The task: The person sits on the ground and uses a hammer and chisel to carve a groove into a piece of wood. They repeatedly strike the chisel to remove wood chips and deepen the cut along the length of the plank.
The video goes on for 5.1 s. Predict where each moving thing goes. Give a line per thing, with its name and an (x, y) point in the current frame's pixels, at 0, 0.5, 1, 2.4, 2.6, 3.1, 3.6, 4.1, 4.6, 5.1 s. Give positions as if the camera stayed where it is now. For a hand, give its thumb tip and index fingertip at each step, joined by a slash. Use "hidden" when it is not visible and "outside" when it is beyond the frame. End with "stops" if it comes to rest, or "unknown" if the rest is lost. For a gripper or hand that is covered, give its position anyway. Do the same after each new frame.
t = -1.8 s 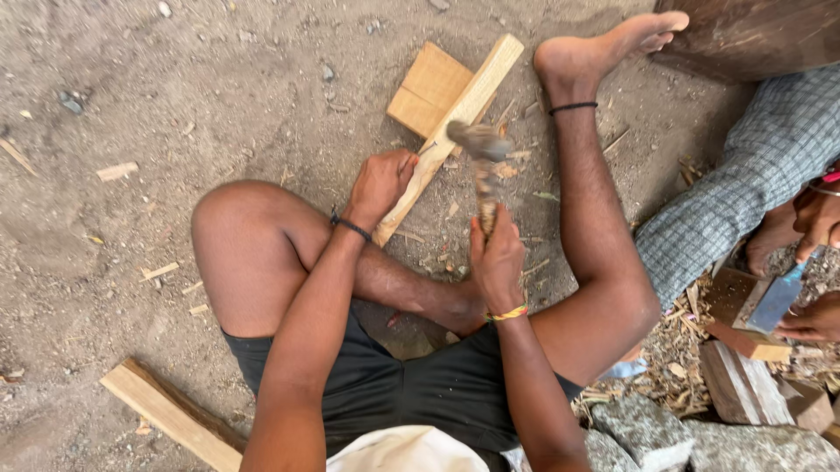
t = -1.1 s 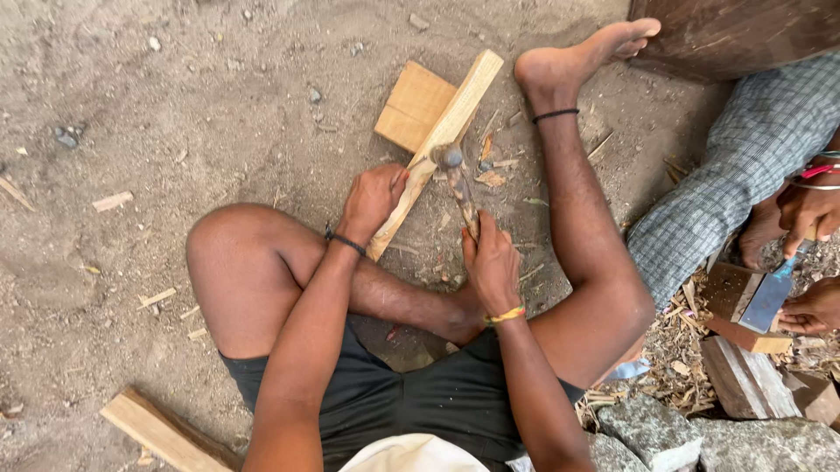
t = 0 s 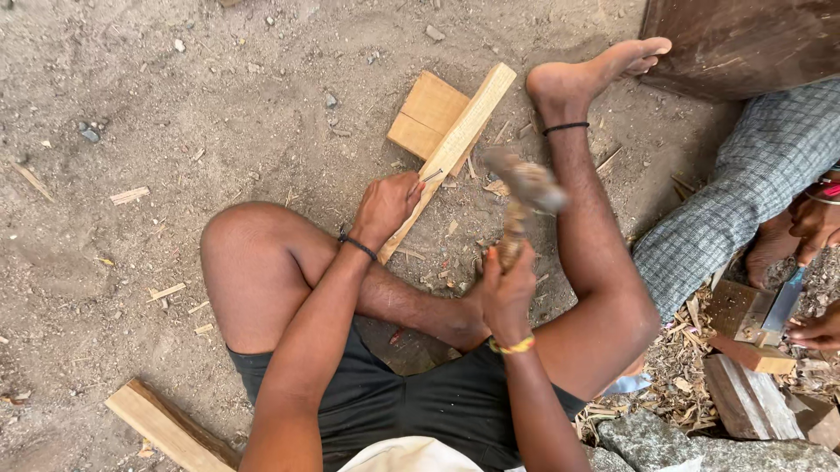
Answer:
wooden-handled hammer: (517, 214) (554, 217) (527, 214) (484, 205) (499, 199) (488, 194) (532, 210) (527, 200) (520, 222) (647, 241)
right hand: (492, 248)/(517, 236) (518, 254)/(538, 245) (507, 256)/(525, 239) (479, 242)/(499, 227) (491, 240)/(499, 235) (482, 232)/(503, 217) (513, 251)/(536, 233) (513, 245)/(523, 233) (504, 269)/(521, 254) (575, 278)/(588, 260)

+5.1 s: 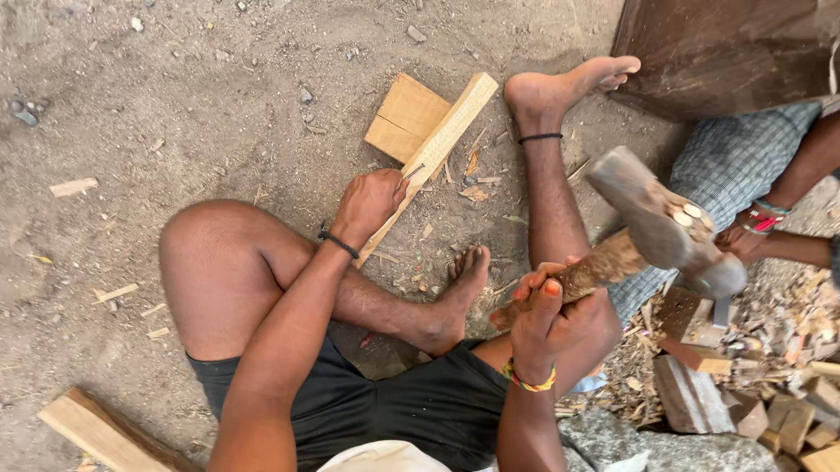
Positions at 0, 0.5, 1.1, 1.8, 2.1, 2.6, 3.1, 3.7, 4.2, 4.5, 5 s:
wooden-handled hammer: (625, 249) (472, 204) (665, 233) (542, 198) (647, 240) (496, 189) (557, 211) (477, 233) (461, 231) (459, 230) (454, 222)
long pale wooden plank: (425, 164) (427, 160) (421, 165) (422, 160) (422, 157) (420, 157) (421, 152) (431, 155) (413, 163) (416, 153) (424, 132)
thin nail-like metal chisel: (413, 172) (417, 169) (415, 168) (415, 168) (414, 169) (414, 172) (414, 166) (419, 163) (398, 184) (400, 172) (417, 142)
left hand: (405, 182)/(391, 189) (410, 184)/(395, 189) (407, 181)/(393, 184) (405, 180)/(394, 184) (406, 182)/(393, 185) (406, 186)/(392, 187) (405, 180)/(395, 182) (410, 174)/(393, 175) (404, 217)/(370, 188) (401, 193)/(375, 170) (416, 162)/(390, 140)
right hand: (556, 284)/(568, 266) (472, 250)/(488, 234) (574, 254)/(586, 237) (509, 240)/(512, 231) (564, 270)/(568, 248) (487, 228)/(498, 223) (518, 239)/(520, 229) (463, 245)/(467, 255) (451, 247)/(454, 253) (447, 246)/(452, 251) (448, 229)/(473, 209)

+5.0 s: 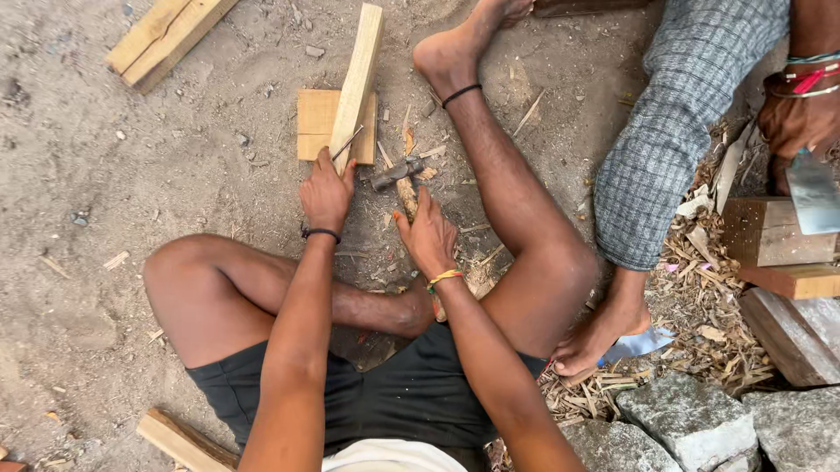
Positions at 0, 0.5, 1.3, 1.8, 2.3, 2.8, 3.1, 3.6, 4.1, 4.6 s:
wooden-handled hammer: (409, 207) (414, 215) (414, 215) (415, 190) (409, 184) (409, 182) (402, 165) (327, 147) (374, 172) (400, 186)
long pale wooden plank: (346, 131) (346, 123) (338, 102) (300, 83) (290, 87) stops
thin nail-like metal chisel: (348, 142) (355, 139) (339, 135) (349, 111) (356, 117) (327, 105) (327, 112) (330, 121) (333, 129) (336, 138)
square wooden block: (335, 126) (337, 122) (336, 104) stops
left hand: (352, 160)/(322, 148) (355, 161)/(328, 148) (338, 148)/(312, 136) (336, 122)/(325, 125) (346, 123)/(324, 120) (313, 119)/(308, 121) (315, 127)/(316, 122) (373, 197)/(371, 191) (376, 169)/(379, 157) (324, 145)/(324, 146)
right hand: (401, 215)/(427, 189) (358, 154)/(384, 82) (403, 150)/(425, 139) (406, 186)/(433, 178) (406, 189)/(428, 180) (412, 194)/(419, 185) (416, 184)/(422, 173) (413, 211)/(409, 190) (398, 179)/(394, 165) (389, 184)/(396, 192)

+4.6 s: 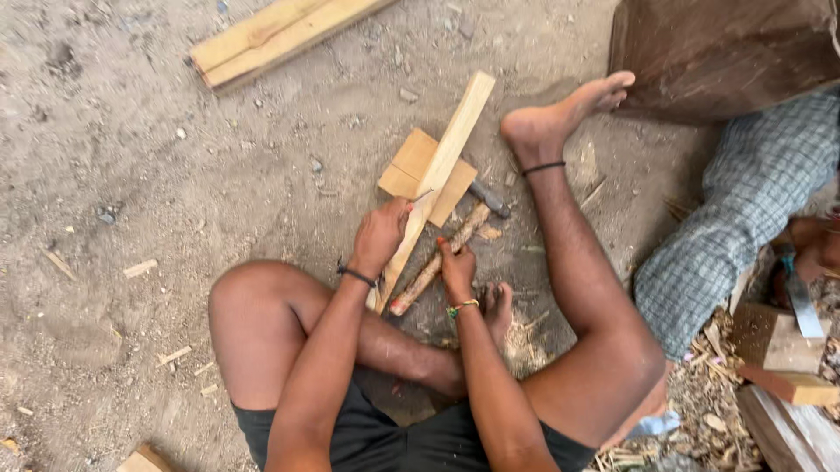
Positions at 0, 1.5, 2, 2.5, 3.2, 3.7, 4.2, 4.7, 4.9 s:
wooden-handled hammer: (455, 241) (534, 201) (482, 210) (599, 248) (540, 217) (508, 215) (541, 214) (493, 217) (483, 222)
long pale wooden plank: (432, 187) (429, 169) (430, 181) (427, 169) stops
thin nail-like metal chisel: (421, 197) (429, 177) (432, 188) (430, 183) (440, 187) stops
left hand: (410, 202)/(406, 202) (418, 189)/(407, 197) (420, 196)/(412, 201) (421, 195)/(415, 197) (428, 197)/(420, 199) (429, 200)/(421, 202) stops
right hand: (443, 236)/(445, 243) (498, 252)/(514, 231) (473, 239)/(490, 224) (533, 267)/(551, 247) (506, 253)/(517, 238) (489, 247)/(507, 235) (509, 258)/(520, 243) (477, 247)/(493, 237) (477, 260)/(487, 250)

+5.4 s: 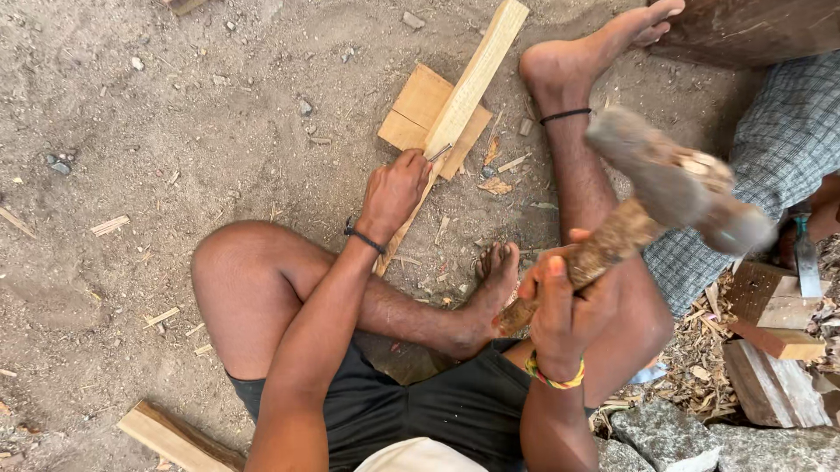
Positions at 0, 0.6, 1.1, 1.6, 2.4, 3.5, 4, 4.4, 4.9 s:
wooden-handled hammer: (634, 223) (496, 184) (496, 190) (592, 194) (631, 206) (624, 212) (513, 183) (589, 203) (519, 188)
thin nail-like metal chisel: (440, 152) (439, 152) (433, 155) (431, 144) (429, 141) (427, 140) (426, 150) (424, 146) (429, 154)
left hand: (429, 166)/(420, 164) (429, 163)/(421, 158) (423, 167)/(415, 165) (421, 156)/(417, 150) (418, 154)/(416, 149) (416, 152)/(413, 150) (417, 158)/(413, 155) (414, 159)/(411, 156) (418, 165)/(415, 159)
right hand: (556, 256)/(573, 232) (487, 228)/(503, 204) (480, 218)/(498, 201) (544, 230)/(551, 210) (575, 235)/(584, 214) (560, 245)/(568, 220) (499, 219)/(503, 223) (536, 238)/(542, 216) (501, 227)/(503, 237)

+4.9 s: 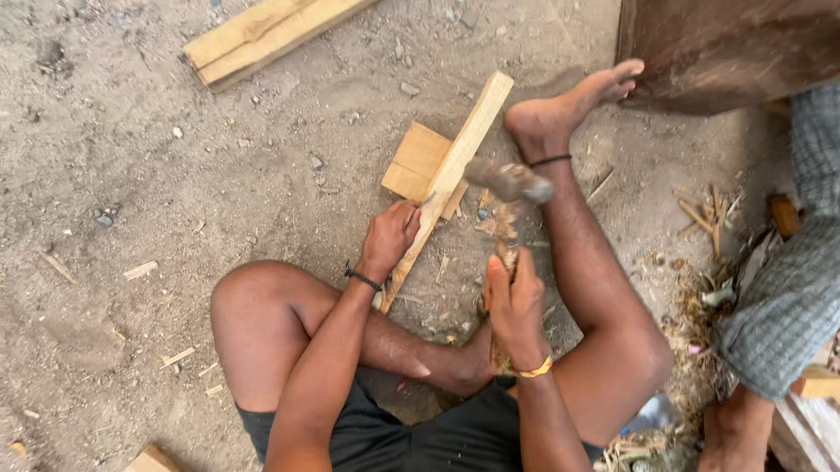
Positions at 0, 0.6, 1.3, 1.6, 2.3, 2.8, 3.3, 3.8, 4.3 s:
wooden-handled hammer: (507, 223) (478, 223) (569, 236) (487, 225) (475, 226) (594, 243) (498, 227) (598, 247) (495, 229)
right hand: (492, 259)/(496, 268) (469, 250)/(484, 248) (525, 271)/(529, 256) (478, 252)/(487, 258) (481, 257)/(498, 251) (557, 272)/(550, 261) (491, 254)/(501, 257) (557, 278)/(552, 267) (489, 257)/(498, 261)

